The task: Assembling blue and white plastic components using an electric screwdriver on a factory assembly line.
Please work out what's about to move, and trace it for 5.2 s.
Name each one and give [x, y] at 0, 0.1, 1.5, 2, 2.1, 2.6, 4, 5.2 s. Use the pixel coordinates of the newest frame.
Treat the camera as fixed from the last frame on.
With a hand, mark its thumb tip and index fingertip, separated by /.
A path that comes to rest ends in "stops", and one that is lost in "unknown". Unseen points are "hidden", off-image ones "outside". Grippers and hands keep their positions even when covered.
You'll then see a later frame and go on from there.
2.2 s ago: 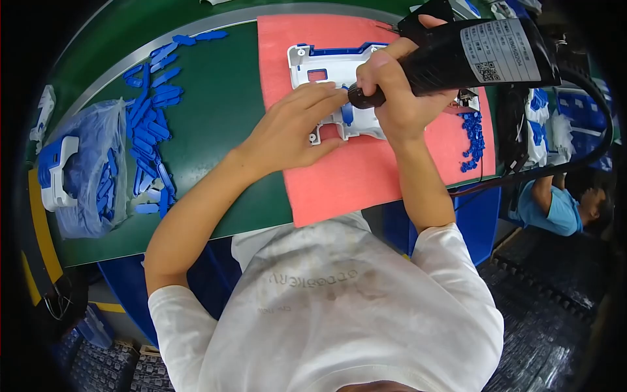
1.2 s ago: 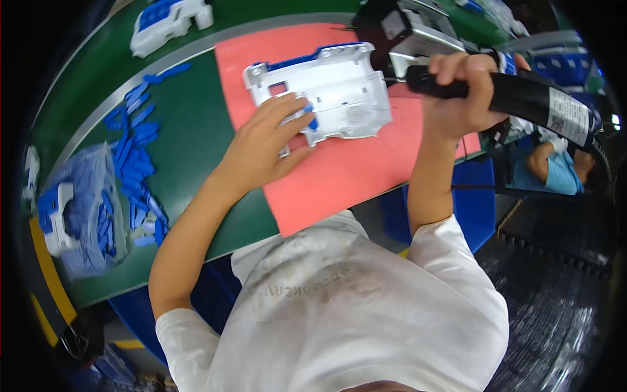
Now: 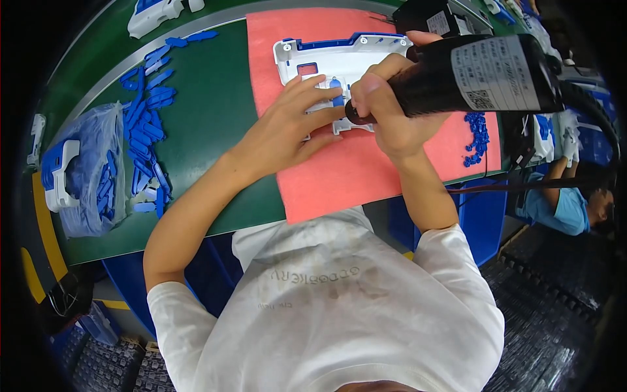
black electric screwdriver: [460, 78] [455, 79] [511, 86] [496, 48] stops
white and blue plastic housing: [338, 80] [338, 81] outside outside stops
white and blue plastic housing: [160, 14] [160, 14] [160, 14] [114, 35] [110, 39] [111, 83] [131, 103] [131, 103]
white and blue plastic housing: hidden hidden outside outside outside outside [340, 55] [316, 71]
left hand: [330, 137]/[340, 115] [330, 138]/[339, 115] outside [146, 21]/outside [129, 35]/[127, 12] [130, 98]/[138, 50] [292, 50]/[308, 44] [120, 163]/[99, 170]
right hand: [369, 77]/[410, 32] [361, 78]/[403, 34] [412, 96]/[435, 75] [404, 113]/[423, 96] [405, 110]/[426, 92] [409, 114]/[428, 96] [467, 116]/[475, 106] [423, 141]/[427, 130]

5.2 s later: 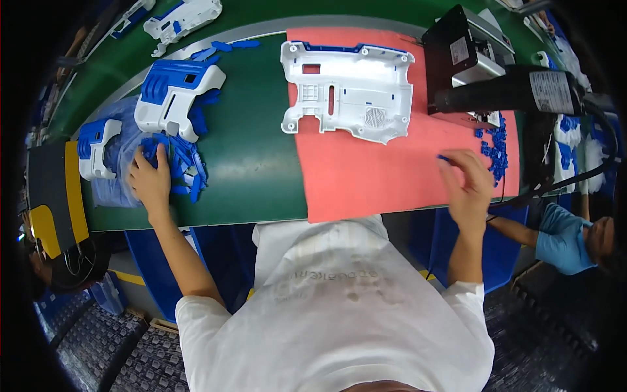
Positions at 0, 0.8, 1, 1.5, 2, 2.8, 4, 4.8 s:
black electric screwdriver: [509, 93] [509, 93] [509, 93] [509, 93] [509, 93] [509, 93] [554, 129] [565, 135]
white and blue plastic housing: [348, 90] [348, 90] [348, 90] [348, 90] [348, 90] [348, 89] [378, 89] [377, 88]
small blue plastic clip: [444, 158] [335, 96] [331, 100] [333, 98] [333, 98] hidden hidden hidden
flat blue plastic strip: hidden hidden hidden [226, 196] [300, 142] [334, 100] [363, 105] [357, 110]
left hand: [160, 147]/[139, 150] [203, 161]/[170, 152] [301, 154]/[304, 124] [233, 215]/[227, 204] [284, 133]/[300, 143] [321, 131]/[331, 108] [353, 137]/[364, 116] [343, 136]/[356, 114]
right hand: [440, 162]/[445, 152] [342, 95]/[342, 86] [336, 95]/[335, 85] [362, 113]/[361, 103] [313, 151]/[298, 132] [402, 89]/[428, 74] [532, 94]/[573, 88] [539, 102]/[574, 103]

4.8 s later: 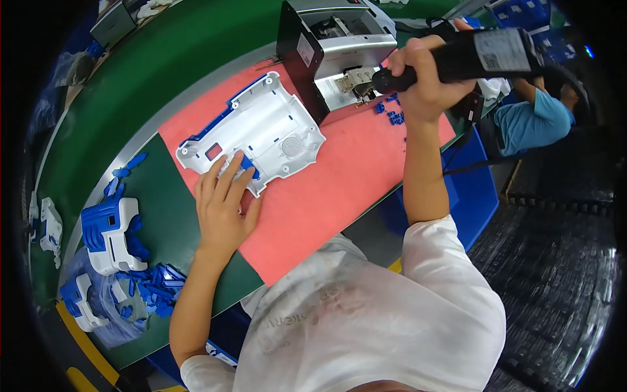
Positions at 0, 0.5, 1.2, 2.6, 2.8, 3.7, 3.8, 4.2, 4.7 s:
black electric screwdriver: [458, 59] [358, 69] [253, 98] [408, 76] [251, 81] [476, 82] [463, 70] [419, 87] [246, 87]
white and blue plastic housing: [255, 135] [252, 139] [250, 146] [256, 137] [251, 144] [254, 135] [254, 134] [253, 137] [248, 147]
flat blue plastic strip: [249, 167] [251, 160] [252, 154] [251, 161] [251, 155] [250, 164] [249, 166] [251, 164] [248, 156]
right hand: [410, 45]/[451, 16] [308, 71]/outside [223, 103]/[247, 38] [378, 63]/[421, 6] [226, 88]/[245, 33] [446, 53]/[469, 37] [414, 49]/[451, 24] [377, 70]/[418, 9] [221, 98]/[231, 38]

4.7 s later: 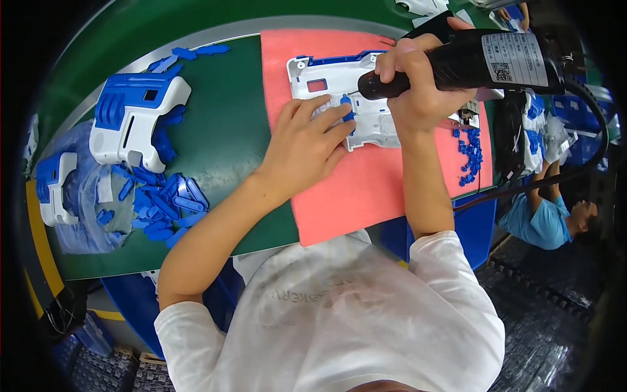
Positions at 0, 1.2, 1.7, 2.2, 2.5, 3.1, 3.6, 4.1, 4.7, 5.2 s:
black electric screwdriver: [458, 65] [560, 166] [536, 139] [473, 98] [464, 99] [465, 111] [547, 144] [519, 139] [456, 91] [573, 147]
white and blue plastic housing: [347, 101] [365, 96] [356, 95] [346, 98] [346, 99] [348, 98] [358, 94] [357, 97] [348, 101] [360, 98]
flat blue plastic strip: [347, 109] [349, 118] [339, 119] [346, 113] [347, 112] [347, 114] [338, 115] [344, 117] [348, 113] [345, 118]
left hand: [339, 147]/[348, 127] [336, 149]/[352, 126] [327, 150]/[341, 126] [336, 147]/[347, 127] [335, 150]/[349, 127] [339, 148]/[349, 128] [326, 146]/[340, 121] [331, 149]/[344, 123] [338, 148]/[344, 125] [332, 149]/[344, 126]
right hand: [402, 48]/[448, 17] [559, 135]/[575, 139] [510, 113]/[540, 104] [412, 70]/[421, 90] [401, 78]/[455, 48] [393, 84]/[438, 66] [533, 113]/[559, 115] [489, 106]/[532, 85] [382, 69]/[395, 86] [582, 122]/[571, 117]

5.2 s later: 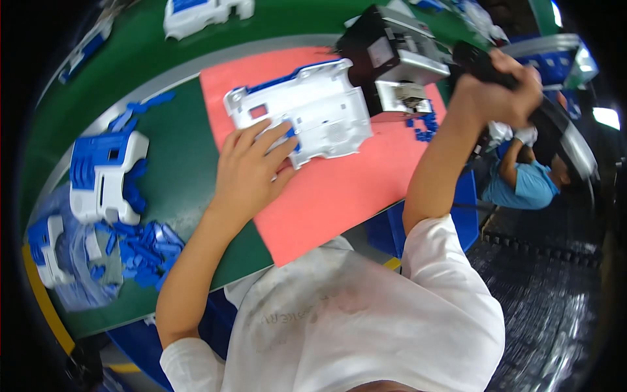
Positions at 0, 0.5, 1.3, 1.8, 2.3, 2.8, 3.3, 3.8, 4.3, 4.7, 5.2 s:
black electric screwdriver: [529, 103] [508, 112] [401, 91] [391, 90] [391, 89] [504, 120] [468, 123] [400, 94] [401, 127] [401, 145] [481, 149]
white and blue plastic housing: [302, 114] [301, 110] [293, 118] [292, 119] [292, 116] [301, 111] [300, 112] [290, 118] [292, 118] [295, 116] [270, 64]
left hand: [286, 168]/[292, 144] [285, 167]/[287, 141] [292, 167]/[295, 142] [293, 166]/[293, 143] [293, 165]/[294, 143] [283, 169]/[289, 142] [289, 166]/[296, 130] [292, 167]/[301, 145] [290, 166]/[296, 144] [290, 166]/[289, 148] [238, 53]/[242, 76]
right hand: [532, 74]/[519, 73] [492, 90]/[523, 83] [323, 90]/[369, 45] [311, 92]/[354, 47] [304, 96]/[344, 59] [488, 95]/[518, 87] [432, 103]/[466, 64] [327, 105]/[360, 56] [316, 127]/[338, 90] [311, 141]/[331, 119] [478, 147]/[501, 105]

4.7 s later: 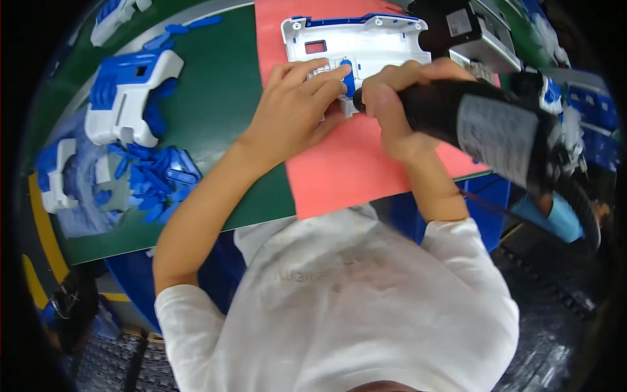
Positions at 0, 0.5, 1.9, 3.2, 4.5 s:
black electric screwdriver: [465, 120] [530, 145] [505, 45] stops
white and blue plastic housing: [353, 63] outside hidden hidden hidden
white and blue plastic housing: [118, 19] [118, 19] outside [342, 85] [333, 88]
small blue plastic clip: hidden hidden [469, 114] [329, 99] hidden
flat blue plastic strip: hidden hidden hidden [195, 184] [329, 102]
left hand: [336, 114]/[340, 94] outside/[303, 5] [130, 47]/[112, 17] [196, 192]/[192, 181] [318, 159]/[329, 120]
right hand: [369, 87]/[401, 65] [549, 146]/[574, 115] [467, 115]/[468, 114] [332, 93]/[329, 89] [328, 86]/[325, 81]

